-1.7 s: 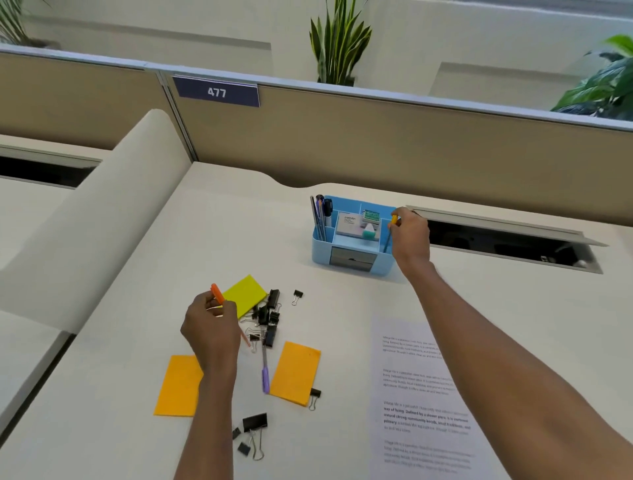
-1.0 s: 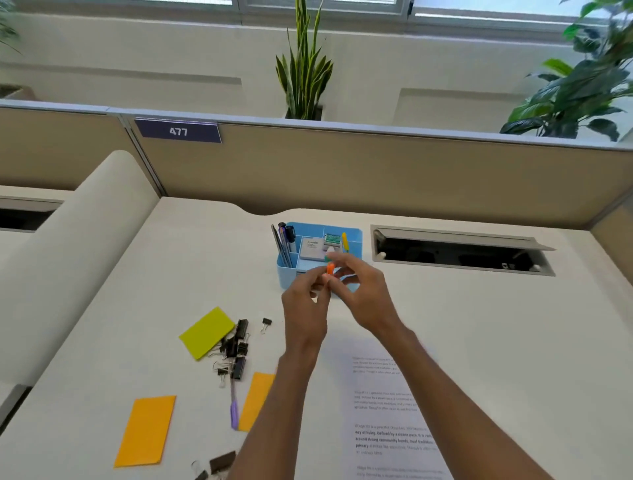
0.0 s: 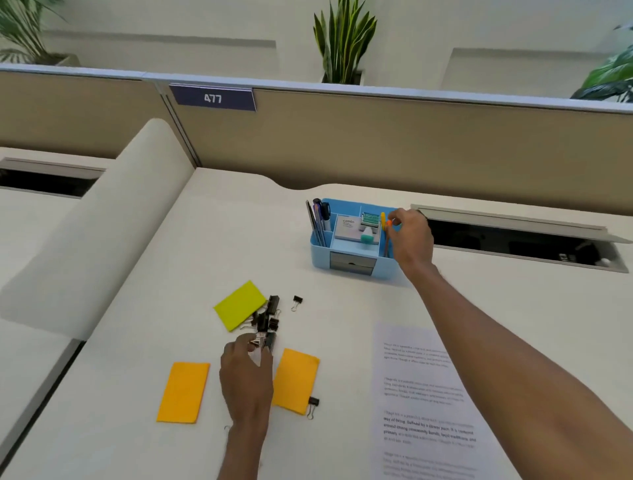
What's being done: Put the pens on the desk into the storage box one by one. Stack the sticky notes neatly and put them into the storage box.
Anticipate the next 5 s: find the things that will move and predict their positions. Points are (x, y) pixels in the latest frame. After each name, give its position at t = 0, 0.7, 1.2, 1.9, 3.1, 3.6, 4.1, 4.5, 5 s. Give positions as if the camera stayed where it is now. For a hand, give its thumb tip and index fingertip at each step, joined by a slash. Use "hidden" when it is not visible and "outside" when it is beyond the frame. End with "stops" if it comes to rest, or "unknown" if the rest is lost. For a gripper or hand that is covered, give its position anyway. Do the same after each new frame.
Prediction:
purple pen: (271, 366) (282, 349) (328, 312) (405, 213) (385, 231) stops
orange sticky note pad: (184, 392) (184, 392) (184, 392) (184, 392) (184, 392) (184, 392) (181, 385) (186, 390) (203, 352)
large black binder clip: (269, 340) (294, 330) hidden hidden (322, 313) stops
left hand: (264, 349)/(256, 337) (276, 364)/(278, 362) (338, 317)/(324, 293) (344, 310)/(341, 291) (303, 367)/(293, 345) (199, 395)/(183, 372) (177, 411)/(167, 381) (183, 387)/(173, 365) (194, 348)/(194, 344)
right hand: (390, 224)/(390, 220) (372, 262)/(376, 246) (338, 328)/(326, 299) (412, 211)/(407, 199) (342, 305)/(350, 273) (221, 391)/(220, 355) (192, 399)/(199, 358) (207, 379)/(199, 373) (227, 305)/(241, 286)

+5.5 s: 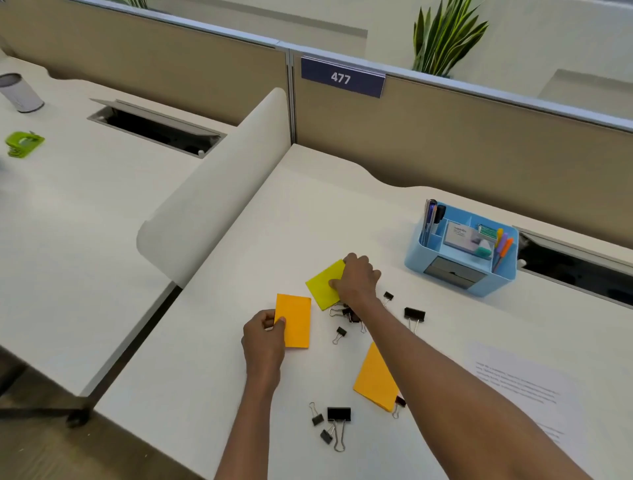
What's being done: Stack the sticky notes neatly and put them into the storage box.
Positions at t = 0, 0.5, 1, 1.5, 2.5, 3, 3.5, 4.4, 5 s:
orange sticky note pad: (293, 321) (304, 294) (390, 286) (508, 186) hidden hidden hidden hidden hidden
yellow-green sticky note pad: (326, 285) (321, 292) (386, 279) (493, 182) (452, 211) (459, 212) (459, 212) (459, 212) hidden
orange sticky note pad: (377, 378) (377, 378) (377, 378) (377, 378) (377, 378) (377, 378) (382, 369) (464, 199) (451, 212)
left hand: (281, 316)/(281, 312) (295, 290)/(303, 284) (370, 276)/(377, 267) (482, 169)/(487, 164) (441, 180)/(445, 180) (390, 302)/(394, 289) (346, 384)/(339, 359) (357, 388)/(342, 388) (357, 384)/(341, 384)
right hand: (331, 281)/(347, 264) (332, 272)/(323, 266) (412, 259)/(407, 245) (525, 175)/(513, 163) (473, 215)/(468, 199) (397, 337)/(403, 309) (392, 365)/(399, 345) (490, 189)/(478, 190) (468, 197)/(465, 193)

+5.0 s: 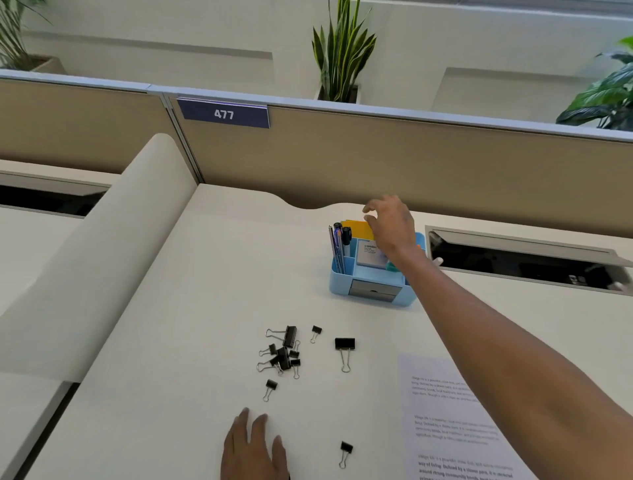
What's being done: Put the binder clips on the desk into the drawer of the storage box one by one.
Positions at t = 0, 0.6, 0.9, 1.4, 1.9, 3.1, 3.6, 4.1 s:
translucent grey drawer: (373, 295) (373, 295) (373, 295) (384, 296) (384, 296) (380, 318) (368, 324) (368, 324)
left hand: (288, 448)/(278, 449) (360, 320)/(357, 282) (369, 294)/(378, 265) (361, 295)/(372, 272) (361, 298)/(373, 272) (346, 311)/(363, 283) (262, 353)/(268, 325) (269, 368)/(273, 343)
right hand: (370, 214)/(367, 211) (392, 297)/(391, 292) (381, 302)/(381, 298) (369, 295)/(369, 294) (372, 293)/(372, 300) (369, 329)/(378, 334) (298, 371)/(300, 349) (298, 367)/(292, 353)

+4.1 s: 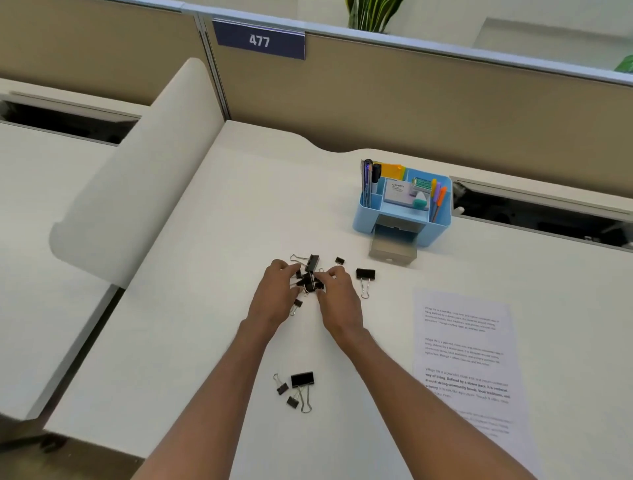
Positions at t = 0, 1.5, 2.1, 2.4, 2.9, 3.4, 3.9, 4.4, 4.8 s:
small black binder clip: (339, 261) (339, 261) (339, 261) (339, 261) (335, 265) (322, 288) (367, 265) (401, 236) (395, 244)
small black binder clips: (318, 284) (361, 264) (392, 239) (389, 240) (392, 245) stops
small black binder clip: (300, 281) (302, 289) (305, 293) (303, 292) (303, 292) (314, 287) (359, 262) (390, 235) (388, 241)
left hand: (295, 287)/(300, 267) (289, 288)/(297, 288) (290, 289)/(301, 286) (306, 293)/(307, 290) (300, 296)/(305, 294) (319, 286)/(318, 282) (367, 257)/(364, 251) (393, 239)/(394, 230) (387, 241)/(390, 230)
right hand: (323, 288)/(317, 277) (358, 267)/(354, 259) (399, 243)/(391, 241) (397, 239)/(389, 235) (348, 273)/(340, 272) (326, 285)/(317, 281) (371, 263)/(364, 252) (401, 239)/(397, 232) (397, 240)/(392, 241)

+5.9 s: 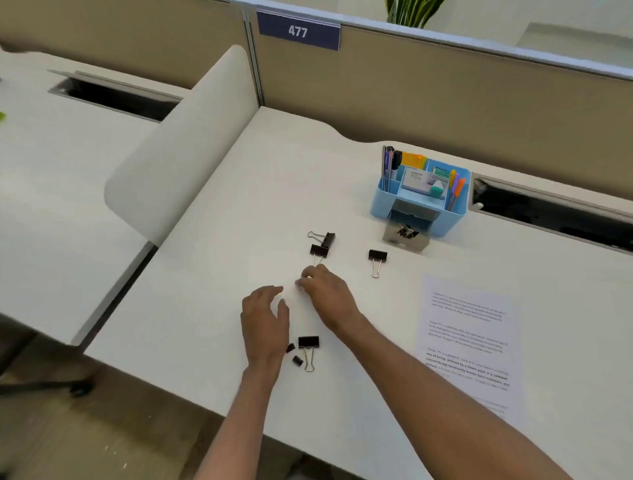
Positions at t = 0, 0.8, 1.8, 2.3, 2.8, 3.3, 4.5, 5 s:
small black binder clip: (302, 282) (283, 348) (410, 241) (405, 230) hidden hidden hidden hidden
small black binder clip: (290, 347) (288, 352) (411, 241) (403, 232) hidden hidden hidden hidden
small black binder clip: (298, 360) (298, 360) (294, 360) (291, 354) (292, 352) (292, 344) hidden hidden
small black binder clip: (365, 331) (365, 331) (365, 331) (365, 331) (365, 331) (366, 328) (413, 229) hidden
left hand: (281, 302)/(282, 288) (253, 351)/(262, 328) (298, 364)/(297, 348) (294, 362)/(298, 349) (296, 356)/(297, 342) (297, 345)/(298, 332) (369, 273)/(374, 269) (379, 258)/(389, 252)
right hand: (311, 289)/(302, 285) (299, 346)/(285, 346) (402, 240)/(395, 235) (410, 235)/(404, 234) (368, 320)/(358, 304) (362, 329)/(357, 328) (419, 229)/(412, 230) (427, 226)/(425, 218)

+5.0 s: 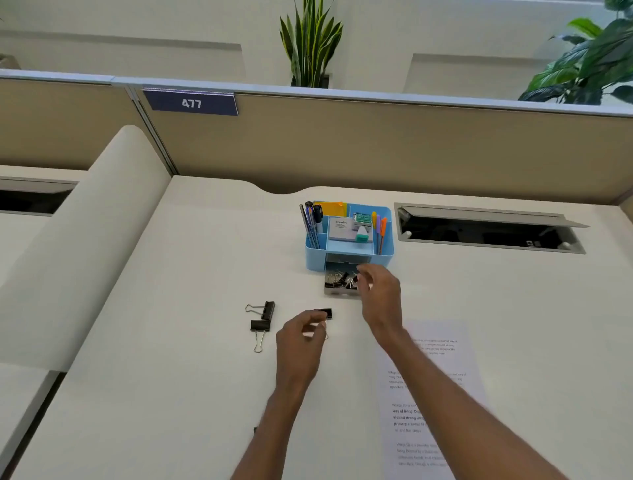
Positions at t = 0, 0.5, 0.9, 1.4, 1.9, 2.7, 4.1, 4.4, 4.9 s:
translucent grey drawer: (342, 282) (351, 284) (349, 283) (351, 273) (354, 267) (358, 268) hidden hidden hidden
translucent grey drawer: (347, 258) (347, 258) (347, 258) (347, 258) (347, 258) (357, 259) (349, 272) stops
left hand: (321, 325)/(329, 316) (334, 256)/(345, 235) (331, 263)/(345, 245) (330, 268)/(345, 245) (329, 264)/(345, 241) (337, 259)/(343, 244) (315, 273)/(322, 245) (269, 319)/(260, 304) (267, 332)/(261, 331)
right hand: (362, 275)/(359, 266) (354, 301)/(348, 297) (355, 312)/(347, 304) (351, 288)/(347, 283) (353, 274)/(348, 270) (343, 254)/(338, 256) (333, 304)/(329, 305) (302, 316)/(302, 310) (271, 320)/(264, 299)

